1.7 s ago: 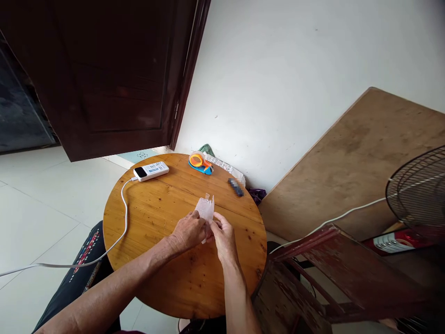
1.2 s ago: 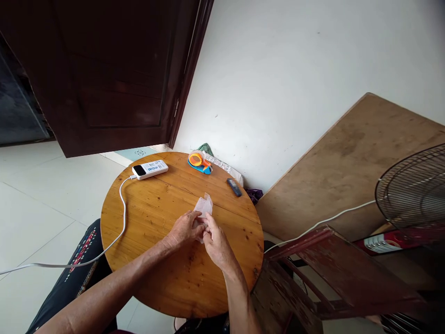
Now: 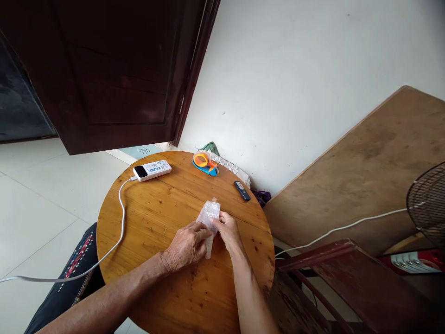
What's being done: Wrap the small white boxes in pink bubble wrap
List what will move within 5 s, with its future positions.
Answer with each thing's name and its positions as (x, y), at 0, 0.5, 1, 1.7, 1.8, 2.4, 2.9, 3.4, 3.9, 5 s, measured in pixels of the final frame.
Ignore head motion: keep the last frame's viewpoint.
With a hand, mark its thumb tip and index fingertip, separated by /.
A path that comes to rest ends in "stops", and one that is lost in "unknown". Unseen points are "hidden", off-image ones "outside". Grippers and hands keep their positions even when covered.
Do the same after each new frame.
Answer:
pink bubble wrap sheet: (209, 220) (206, 235) (201, 247) (204, 239) (204, 238) (202, 243) (202, 240) (201, 236) stops
left hand: (201, 241)/(212, 236) (201, 241)/(202, 222) (203, 242)/(203, 237) (205, 240)/(204, 216) (205, 235)/(203, 215) (198, 240)/(202, 213) (198, 234)/(203, 213) (195, 241)/(201, 227) (196, 239)/(199, 229) (198, 237)/(199, 231)
right hand: (211, 218)/(212, 214) (212, 237)/(208, 236) (206, 252)/(202, 241) (211, 231)/(207, 233) (209, 233)/(206, 230) (206, 224)/(204, 233) (208, 228)/(206, 230) (210, 228)/(205, 228) (206, 240)/(200, 232) (203, 233)/(204, 220)

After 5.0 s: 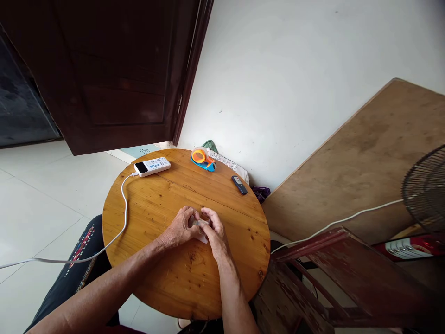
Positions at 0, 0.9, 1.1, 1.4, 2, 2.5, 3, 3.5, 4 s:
pink bubble wrap sheet: (198, 225) (197, 227) (197, 228) (197, 228) (198, 228) (200, 227) (207, 225) (202, 233) (205, 221)
left hand: (197, 226)/(198, 221) (192, 215)/(191, 211) (193, 218)/(193, 213) (192, 219)/(193, 213) (191, 218)/(194, 214) (195, 220)/(196, 212) (203, 226)/(204, 210) (197, 227)/(205, 218) (194, 216)/(195, 209)
right hand: (202, 222)/(203, 211) (207, 220)/(207, 211) (200, 224)/(203, 209) (203, 220)/(205, 208) (205, 230)/(202, 218) (213, 212)/(210, 212) (224, 190)/(221, 190) (212, 215)/(214, 217) (221, 220)/(219, 221)

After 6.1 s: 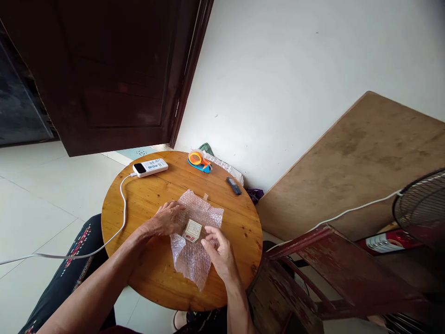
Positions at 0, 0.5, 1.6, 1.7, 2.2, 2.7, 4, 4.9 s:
pink bubble wrap sheet: (195, 239) (195, 239) (190, 229) (187, 228) (193, 228) (193, 228) (194, 225) (193, 218)
small white box: (193, 231) (191, 229) (242, 240) stops
left hand: (176, 227)/(186, 210) (173, 234)/(189, 211) (166, 233)/(182, 215) (162, 231)/(177, 215) (187, 248)/(194, 232) (183, 239)/(188, 218) (188, 227)/(191, 211) (184, 232)/(191, 211)
right hand: (202, 240)/(202, 230) (192, 240)/(195, 220) (207, 237)/(198, 222) (209, 236)/(198, 222) (208, 235)/(199, 223) (208, 231)/(205, 221) (205, 223)/(200, 215) (203, 216)/(198, 214)

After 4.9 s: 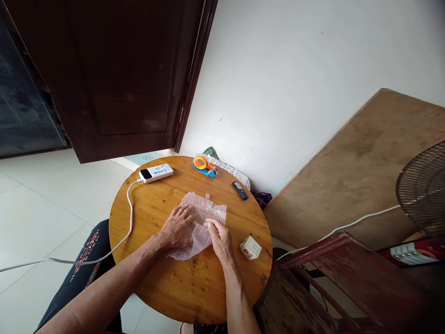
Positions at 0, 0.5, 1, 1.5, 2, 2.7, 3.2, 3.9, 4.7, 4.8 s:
pink bubble wrap sheet: (198, 225) (200, 228) (201, 236) (200, 235) (198, 235) (199, 238) stops
small white box: (250, 248) (250, 248) (248, 250) (235, 242) (208, 223) (202, 224) stops
left hand: (190, 238)/(197, 217) (197, 241)/(197, 216) stops
right hand: (208, 223)/(203, 220) (207, 247)/(207, 260) (242, 251)/(243, 239) (233, 244)/(237, 231) (207, 230)/(209, 212) (205, 233)/(205, 216) stops

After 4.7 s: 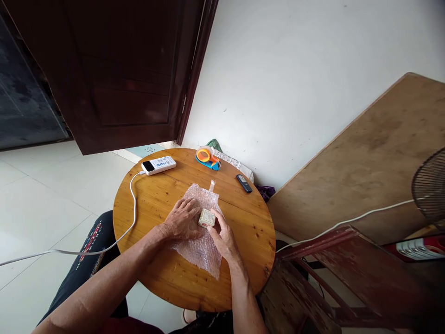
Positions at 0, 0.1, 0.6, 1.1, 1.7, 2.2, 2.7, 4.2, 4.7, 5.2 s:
pink bubble wrap sheet: (200, 232) (201, 231) (202, 231) (202, 231) (202, 230) (202, 228) (203, 229) (205, 212) (208, 211) (207, 221)
left hand: (199, 236)/(200, 209) (200, 236)/(200, 209) (199, 235)/(200, 210) (200, 235)/(200, 209) (200, 234)/(200, 209) (199, 234)/(200, 209) (198, 234)/(200, 209) (199, 221)/(199, 224) (202, 211)/(204, 211) (199, 222)/(202, 220)
right hand: (210, 226)/(209, 209) (210, 226)/(209, 208) (210, 226)/(209, 209) (210, 226)/(209, 209) (210, 227)/(210, 209) (210, 228)/(211, 208) (220, 237)/(221, 221) (221, 233)/(220, 229) (223, 215)/(221, 221) (225, 223)/(228, 236)

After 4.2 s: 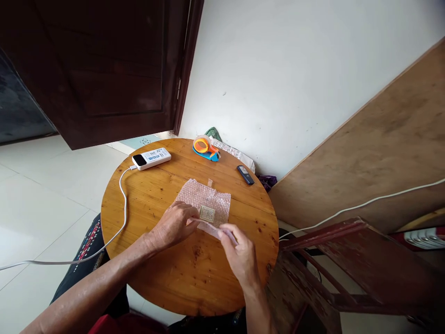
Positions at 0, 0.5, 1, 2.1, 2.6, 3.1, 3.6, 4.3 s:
pink bubble wrap sheet: (204, 209) (207, 207) (205, 219) (192, 239) (198, 221) (200, 216) (192, 215) (194, 214)
small white box: (207, 214) (207, 214) hidden (193, 235) (195, 237) hidden hidden hidden
left hand: (196, 219)/(197, 223) (201, 207)/(203, 207) (197, 220)/(200, 217) (172, 260)/(173, 266) (186, 231)/(188, 231) (188, 227)/(189, 228) (163, 216)/(160, 212) (176, 225)/(172, 223)
right hand: (221, 232)/(219, 227) (223, 211)/(221, 217) (225, 221)/(229, 234) (194, 241)/(189, 223) (206, 251)/(208, 224) (202, 244)/(195, 235) (188, 243)/(186, 229) (188, 238)/(187, 233)

